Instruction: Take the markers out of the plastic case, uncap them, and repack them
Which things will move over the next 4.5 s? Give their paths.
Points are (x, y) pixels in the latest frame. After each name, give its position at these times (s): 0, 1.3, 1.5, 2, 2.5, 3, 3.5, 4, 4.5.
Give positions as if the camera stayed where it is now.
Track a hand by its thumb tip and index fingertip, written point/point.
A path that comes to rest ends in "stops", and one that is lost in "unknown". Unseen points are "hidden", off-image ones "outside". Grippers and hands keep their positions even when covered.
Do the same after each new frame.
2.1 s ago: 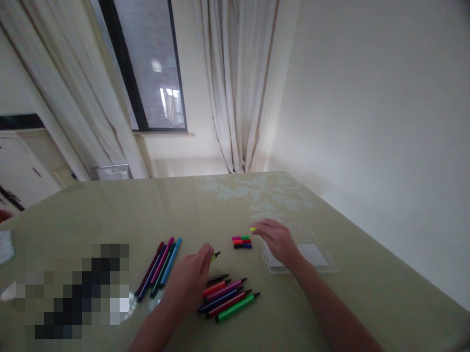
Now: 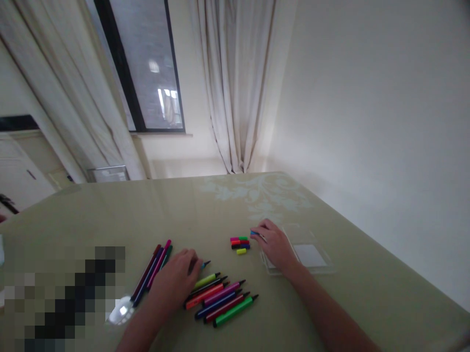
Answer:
light blue marker: (199, 268) (193, 284) stops
dark green marker: (166, 259) (223, 262) (224, 261) (208, 267) (195, 271) stops
magenta marker: (159, 265) (159, 265) (159, 265) (159, 265) (165, 250) (221, 256) (213, 266) (201, 272) (195, 277)
dark green marker cap: hidden hidden (230, 261) (245, 238) (229, 251) stops
left hand: (199, 258)/(195, 269) (219, 260)/(220, 270) (223, 259)/(223, 269) (197, 252)/(195, 264) (168, 252)/(162, 256) (212, 257)/(217, 259) (207, 256)/(207, 266) (208, 256)/(201, 270) (194, 253)/(190, 263)
right hand: (254, 233)/(251, 233) (226, 268)/(226, 263) (227, 263)/(229, 263) (247, 238)/(242, 237) (230, 252)/(227, 251) (224, 257)/(219, 245) (235, 250)/(232, 248) (232, 254)/(230, 247) (234, 261)/(235, 254)

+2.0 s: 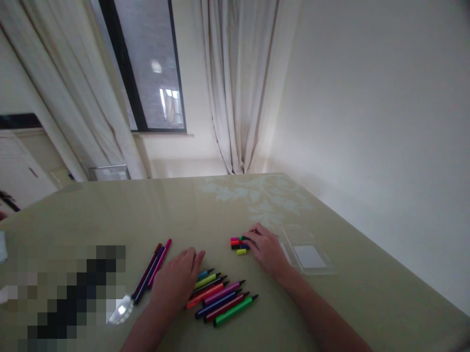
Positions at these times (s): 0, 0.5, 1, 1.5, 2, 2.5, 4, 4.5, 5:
dark green marker: (209, 266) (196, 271) stops
magenta marker: (160, 263) (166, 249) (222, 256) (214, 266) (202, 271) (197, 276) stops
purple marker: (150, 275) (150, 275) (150, 275) (150, 275) (150, 275) (150, 275) (197, 259) (191, 269) (191, 269)
brown marker: (147, 271) (147, 271) (147, 271) (147, 271) (147, 271) (147, 271) (147, 271) (159, 252) (221, 257)
dark green marker cap: (245, 239) (229, 251) stops
purple marker cap: hidden hidden hidden hidden hidden hidden (250, 239) (227, 245) (225, 245)
left hand: (198, 252)/(195, 264) (169, 251)/(163, 255) (213, 257)/(217, 259) (208, 256)/(208, 266) (209, 256)/(201, 270) (195, 252)/(191, 263) (196, 253)/(195, 262) (160, 252)/(157, 257) (218, 257)/(221, 265)
right hand: (247, 238)/(243, 237) (231, 252)/(227, 251) (225, 257)/(220, 245) (236, 251)/(233, 248) (232, 255)/(230, 247) (235, 262)/(236, 254) (248, 240)/(245, 240) (232, 245)/(229, 246) (222, 262)/(220, 257)

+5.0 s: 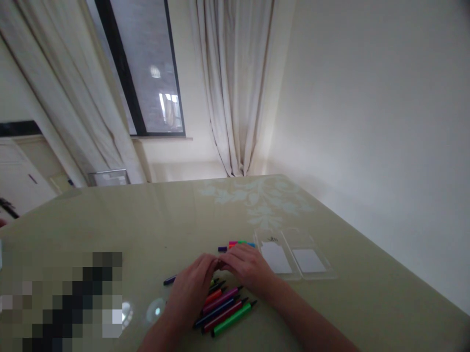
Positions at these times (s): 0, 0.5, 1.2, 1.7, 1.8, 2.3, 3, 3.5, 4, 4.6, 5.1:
bright green marker: (234, 318) (234, 318) (234, 318) (234, 318) (234, 318) (230, 306) (203, 270) (201, 265) (202, 267) (206, 267) (207, 260)
light blue marker: (190, 290) (190, 290) (190, 290) hidden hidden hidden (166, 267) (162, 265) (167, 261) (172, 256) (172, 256)
purple marker: (171, 281) (171, 281) (171, 281) (171, 281) (171, 281) (171, 281) (171, 254) (167, 252) (175, 243) stops
brown marker: (216, 262) (183, 254) (179, 281) (179, 281) (179, 281) (179, 281) (168, 253) (165, 250) (169, 241) stops
bright green marker cap: (242, 242) (242, 242) (242, 242) (242, 242) (242, 242) (242, 242) (242, 242) (242, 242) (237, 242) (236, 240) (231, 248)
brown marker cap: hidden (259, 231) (251, 250) (249, 253) (249, 253) (247, 256) (247, 256) (247, 256) hidden hidden hidden
left hand: (215, 262)/(219, 269) (183, 251)/(182, 260) (160, 256)/(153, 259) (202, 260)/(189, 251) (218, 271)/(199, 250) (241, 296)/(221, 257) (213, 265)/(203, 235) (209, 262)/(202, 235) (200, 259)/(198, 262) (205, 268)/(203, 269) (206, 262)/(210, 255)
right hand: (220, 267)/(218, 261) (258, 232)/(254, 233) (247, 255)/(250, 253) (246, 254)/(249, 251) (245, 253)/(250, 251) (256, 236)/(259, 239) (250, 242)/(251, 244) (247, 240)/(247, 242) (239, 239)/(236, 242) (237, 241)/(235, 242) (234, 247)/(228, 246)

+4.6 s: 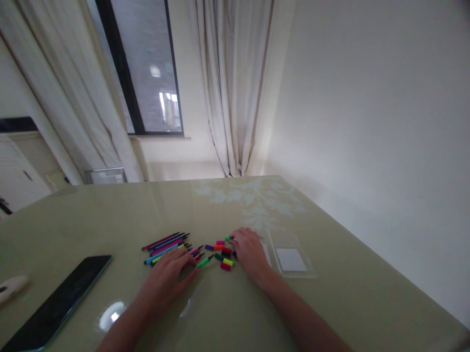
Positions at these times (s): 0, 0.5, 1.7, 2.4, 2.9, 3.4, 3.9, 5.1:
bright green marker: (198, 267) (200, 260) (225, 314) (221, 318) stops
dark green marker: (169, 244) (169, 244) (169, 244) (169, 244) (169, 244) (169, 249) (199, 248) (218, 295)
bright green marker cap: (228, 240) (222, 248) hidden hidden hidden hidden hidden hidden
dark green marker cap: (219, 257) (219, 257) (219, 257) (218, 260) (219, 255) (220, 253) (226, 242) hidden
left hand: (197, 268)/(195, 269) (198, 261)/(202, 255) (219, 322)/(219, 318) (159, 247)/(164, 246) (158, 249)/(159, 249) (159, 251)/(161, 249) (189, 253)/(195, 247) (220, 300)/(219, 300)
right hand: (231, 242)/(229, 242) (227, 247)/(221, 246) (221, 261)/(216, 255) (219, 263)/(215, 261) (220, 258)/(216, 254) (220, 257)/(217, 253) (229, 244)/(225, 243) (225, 258)/(227, 264)

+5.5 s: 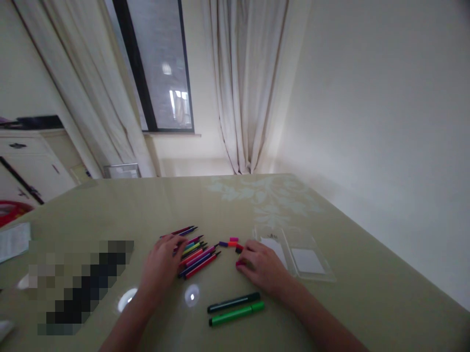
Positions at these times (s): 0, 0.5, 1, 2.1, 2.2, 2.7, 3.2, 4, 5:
yellow marker: (189, 249) (189, 249) (189, 249) (189, 249) (189, 249) (190, 250) (189, 244) (220, 251) (225, 265)
magenta marker: (189, 242) (187, 243) (212, 239) (225, 272) (229, 282) (226, 297) stops
yellow marker cap: (244, 259) (244, 259) (244, 259) hidden hidden (241, 260) (239, 252) (239, 246) hidden
magenta marker cap: (240, 263) (241, 252) (244, 239) hidden hidden hidden hidden hidden hidden
left hand: (189, 244)/(190, 246) (176, 244)/(178, 248) (201, 239)/(201, 236) (219, 274)/(218, 274) (221, 284)/(219, 283) (187, 249)/(187, 253) (186, 246)/(186, 248) (212, 252)/(215, 253) (221, 270)/(221, 273)
right hand: (239, 266)/(239, 265) (240, 255)/(238, 256) (244, 242)/(242, 240) (238, 263)/(239, 265) (240, 261)/(241, 261) (241, 262)/(242, 258) (240, 253)/(238, 251) (241, 248)/(238, 244) (237, 253)/(235, 255)

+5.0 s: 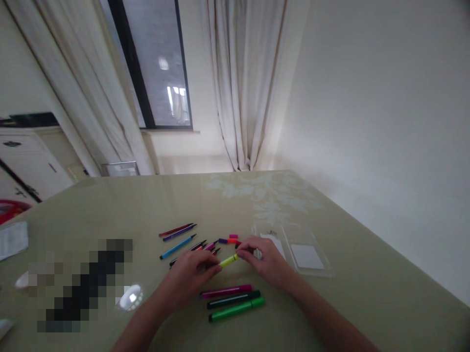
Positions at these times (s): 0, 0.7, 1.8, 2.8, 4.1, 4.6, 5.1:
red marker: (202, 262) (202, 262) hidden (203, 260) (222, 254) (227, 256) hidden
pink marker: hidden (200, 253) (217, 248) (225, 281) stops
left hand: (221, 266)/(221, 269) (195, 251)/(197, 255) (212, 251)/(213, 253) (209, 260)/(206, 264) (216, 256)/(219, 258) (218, 258)/(221, 261) (221, 271)/(217, 273)
right hand: (237, 250)/(234, 252) (235, 244)/(235, 240) (237, 243)/(237, 241) (244, 244)/(243, 247) (238, 248)/(235, 247) (237, 253)/(235, 252) (235, 248)/(231, 248)

